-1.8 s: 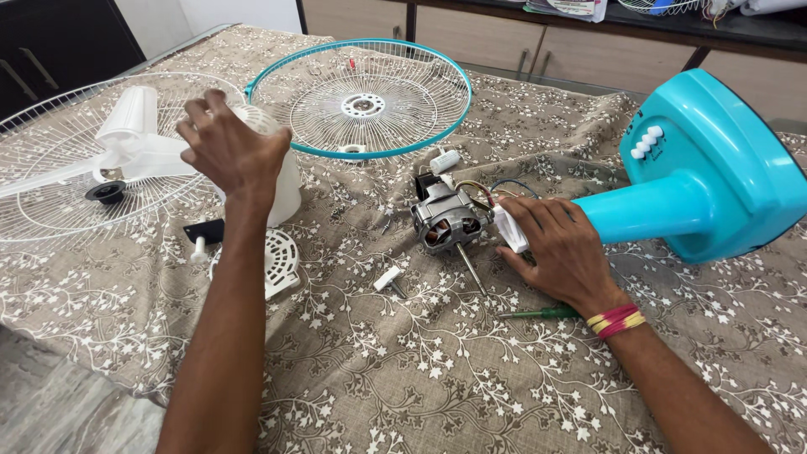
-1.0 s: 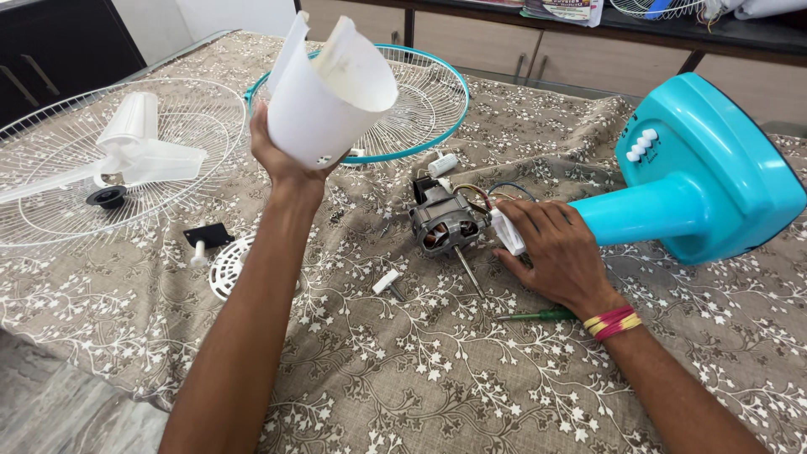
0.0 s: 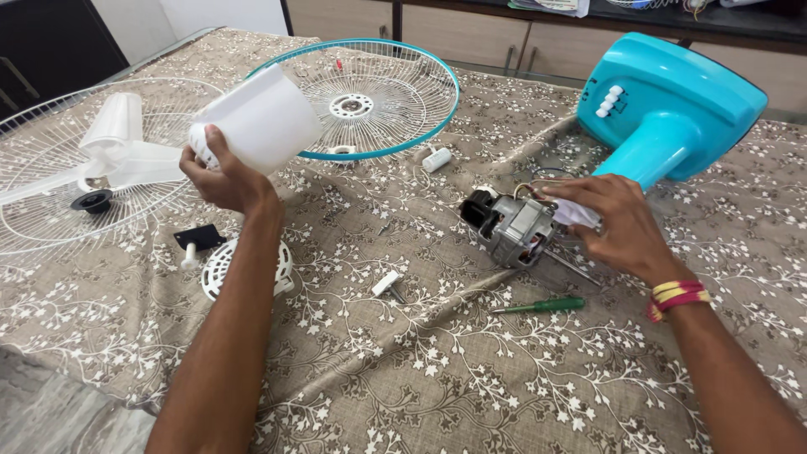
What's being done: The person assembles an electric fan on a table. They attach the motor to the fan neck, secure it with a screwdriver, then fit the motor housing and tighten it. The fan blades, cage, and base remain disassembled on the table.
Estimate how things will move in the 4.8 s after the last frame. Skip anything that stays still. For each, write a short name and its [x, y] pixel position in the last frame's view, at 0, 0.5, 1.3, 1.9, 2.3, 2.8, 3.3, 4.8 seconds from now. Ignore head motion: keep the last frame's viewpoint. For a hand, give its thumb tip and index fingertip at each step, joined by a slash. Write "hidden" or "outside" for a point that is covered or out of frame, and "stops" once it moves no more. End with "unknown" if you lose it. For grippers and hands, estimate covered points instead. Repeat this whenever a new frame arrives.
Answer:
white plastic motor housing: [258, 122] [318, 154] [305, 170] [278, 189] stops
grey metal fan motor: [514, 230] [528, 239] [524, 236] [527, 237] [529, 237] [549, 256] [544, 257] [542, 263]
left hand: [210, 131]/[196, 142] [265, 132]/[264, 122] [239, 130]/[231, 127] [492, 232]/[486, 193] [505, 266]/[495, 192] [509, 274]/[502, 214] [464, 241]/[483, 206] [345, 210]/[345, 199]
right hand: [570, 237]/[545, 193] [586, 237]/[558, 201] [579, 228]/[556, 206] [566, 217]/[557, 204] [569, 218]/[559, 206] [580, 231]/[571, 218] [573, 220]/[567, 207] [552, 213]/[543, 204]

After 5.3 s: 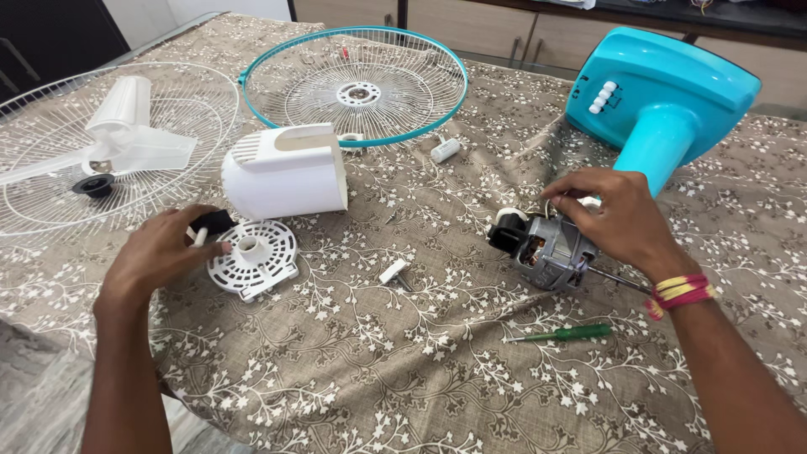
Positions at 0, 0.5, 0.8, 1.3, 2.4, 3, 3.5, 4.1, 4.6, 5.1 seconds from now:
black gearbox cover with white pin: [211, 224] [229, 192] [473, 227] [483, 256] [493, 256] [488, 249] [493, 247] [504, 248] [500, 254] [506, 237]
left hand: [228, 252]/[216, 221] [225, 202]/[227, 191] [463, 231]/[472, 223] [470, 258]/[470, 248] [490, 252]/[483, 249] [485, 242]/[483, 238] [484, 239]/[483, 233] [481, 250]/[486, 243] [481, 252]/[489, 240] [486, 238]/[499, 243]
right hand: [557, 203]/[545, 194] [561, 199]/[550, 192] [539, 225]/[538, 204] [530, 303]/[513, 205] [531, 293]/[522, 200] [523, 288]/[512, 205] [521, 274]/[525, 231] [528, 243]/[532, 233] [528, 282]/[529, 257] [505, 276]/[516, 251]

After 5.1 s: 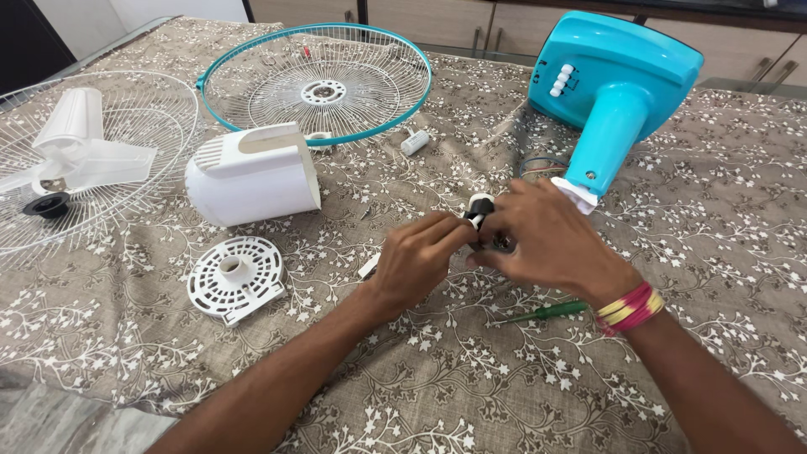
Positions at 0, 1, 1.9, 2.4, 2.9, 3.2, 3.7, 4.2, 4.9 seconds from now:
grey metal fan motor: [501, 236] [532, 222] [550, 225] [547, 224] [542, 222] [541, 220] [517, 239] [515, 236] [512, 242]
black gearbox cover with white pin: [475, 227] [501, 263] [506, 252] [502, 240] [498, 239] [499, 237] [493, 223] stops
left hand: [456, 230]/[470, 233] [472, 219]/[492, 189] [489, 214]/[499, 199] [485, 262]/[498, 199] [483, 249]/[494, 196] [486, 247]/[492, 196] [479, 232]/[486, 198] [477, 235]/[484, 202] [480, 232]/[486, 214]
right hand: [478, 266]/[486, 240] [511, 276]/[504, 265] [511, 265]/[500, 256] [504, 251]/[498, 253] [499, 247]/[505, 261] [508, 244]/[505, 247] [517, 239]/[525, 205] [511, 237]/[512, 213] [505, 227]/[507, 200]

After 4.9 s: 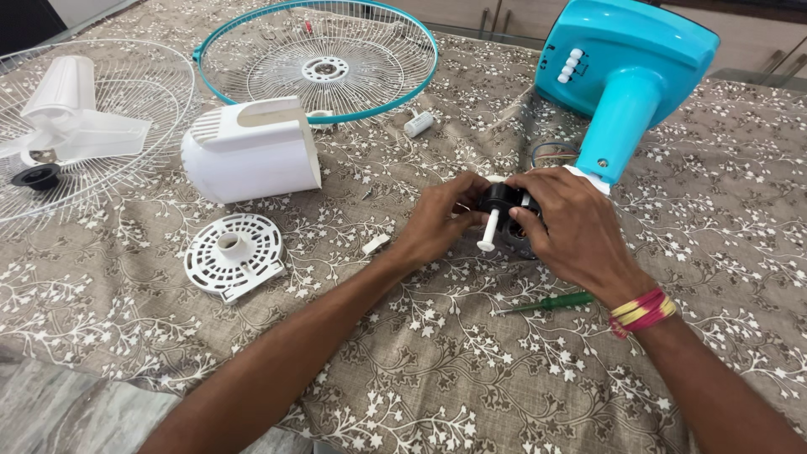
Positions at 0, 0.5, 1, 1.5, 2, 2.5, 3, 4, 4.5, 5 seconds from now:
small metal screw: [367, 194] [367, 194] [367, 194] [367, 194] hidden hidden hidden hidden [498, 225] [504, 223]
left hand: [484, 216]/[491, 198] [471, 219]/[490, 193] [465, 215]/[479, 191] [485, 206]/[482, 193] [407, 190]/[422, 173] [356, 179]/[359, 190] [354, 181]/[360, 186] [368, 178]/[378, 181] [491, 220]/[491, 210] [493, 214]/[500, 212]
right hand: [512, 210]/[514, 183] [511, 216]/[512, 188] [514, 225]/[505, 187] [506, 216]/[506, 187] [505, 217]/[504, 189] [507, 218]/[506, 190] [504, 218]/[504, 188] [504, 218]/[505, 187] [504, 217]/[517, 189] [511, 230]/[520, 192]

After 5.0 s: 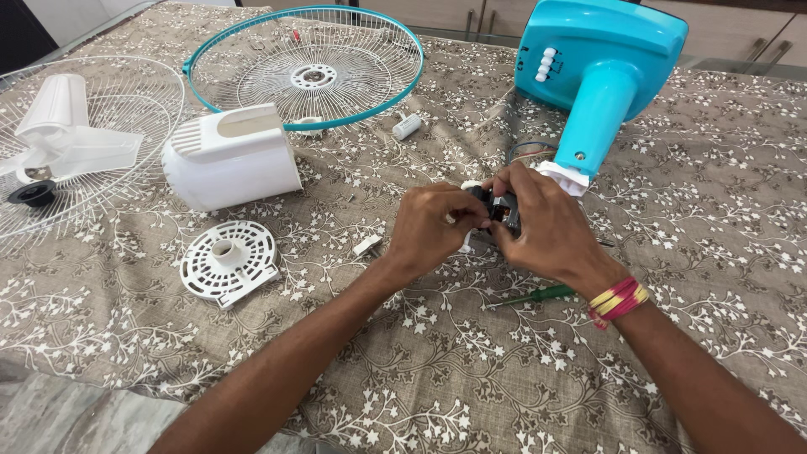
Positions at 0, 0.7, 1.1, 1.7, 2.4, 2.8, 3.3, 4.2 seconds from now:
grey metal fan motor: [504, 214] [506, 212] [504, 214] [504, 213] [518, 219] [536, 230] [547, 228] [553, 235]
black gearbox cover with white pin: [480, 204] [484, 202] [474, 204] [474, 210] [484, 209] [500, 219] [503, 217] [509, 225]
green screwdriver: [533, 296] [533, 296] [533, 296] [533, 296] [533, 296] [533, 296] [551, 307] [553, 290]
left hand: [479, 213]/[485, 211] [475, 215]/[483, 219] [487, 214]/[461, 188] [461, 208]/[469, 181] [470, 210]/[491, 184] [480, 219]/[515, 190] [489, 220]/[513, 191] [494, 232]/[513, 204]
right hand: [496, 229]/[503, 191] [495, 222]/[505, 188] [496, 223]/[500, 184] [489, 216]/[501, 191] [501, 219]/[518, 198] [541, 253]/[548, 229] [554, 321]/[558, 302] [544, 300]/[562, 302]

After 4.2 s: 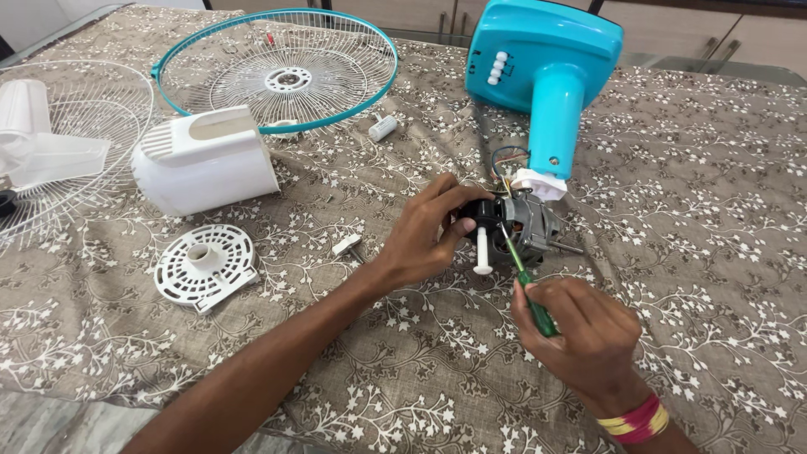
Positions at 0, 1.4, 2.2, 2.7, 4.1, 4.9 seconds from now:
grey metal fan motor: [523, 228] [552, 200] stops
black gearbox cover with white pin: [482, 219] [523, 214] stops
green screwdriver: [525, 280] [583, 258] [570, 255] [566, 255] [554, 241] [568, 240]
left hand: [467, 227]/[485, 199] [507, 220]/[512, 186] [508, 211]/[513, 185] [511, 211]/[517, 179] [515, 213]/[523, 184] [515, 219]/[522, 185]
right hand: [517, 291]/[533, 292] [578, 261]/[600, 265] [565, 260]/[584, 271] [561, 261]/[580, 271] [563, 244]/[557, 257] [571, 238]/[565, 227]

